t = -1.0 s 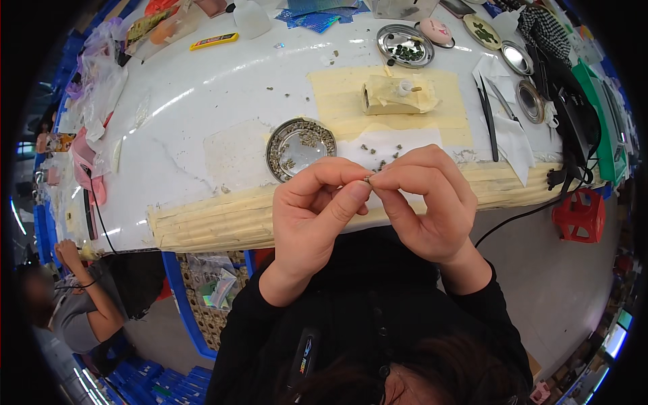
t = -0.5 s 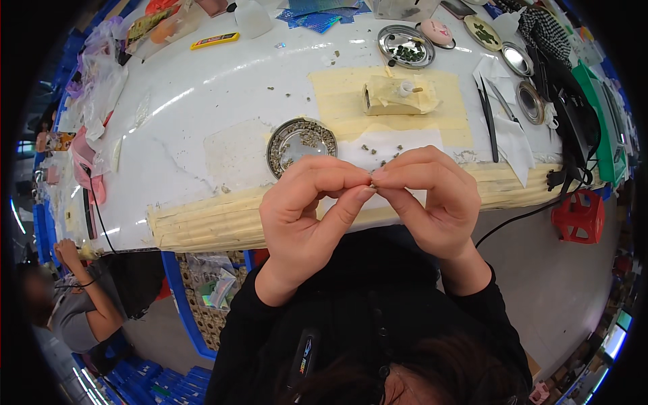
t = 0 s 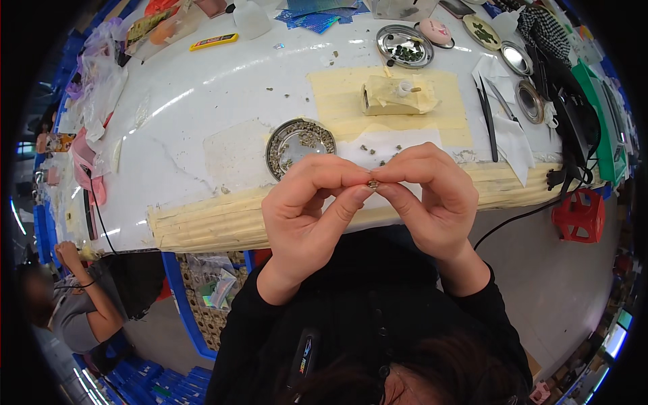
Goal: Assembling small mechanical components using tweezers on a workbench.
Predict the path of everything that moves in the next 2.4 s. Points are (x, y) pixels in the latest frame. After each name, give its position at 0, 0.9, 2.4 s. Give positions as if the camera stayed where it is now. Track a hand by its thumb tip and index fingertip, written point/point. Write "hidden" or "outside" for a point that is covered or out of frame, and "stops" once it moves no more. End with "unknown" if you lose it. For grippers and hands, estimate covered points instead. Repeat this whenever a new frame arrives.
small brass-colored metal component: (373, 184) (373, 189) (356, 154)
left hand: (364, 194)/(363, 180) (366, 198)/(365, 180) (350, 160)/(346, 149)
right hand: (378, 187)/(378, 172) (379, 190)/(381, 176) (420, 92)/(428, 86)

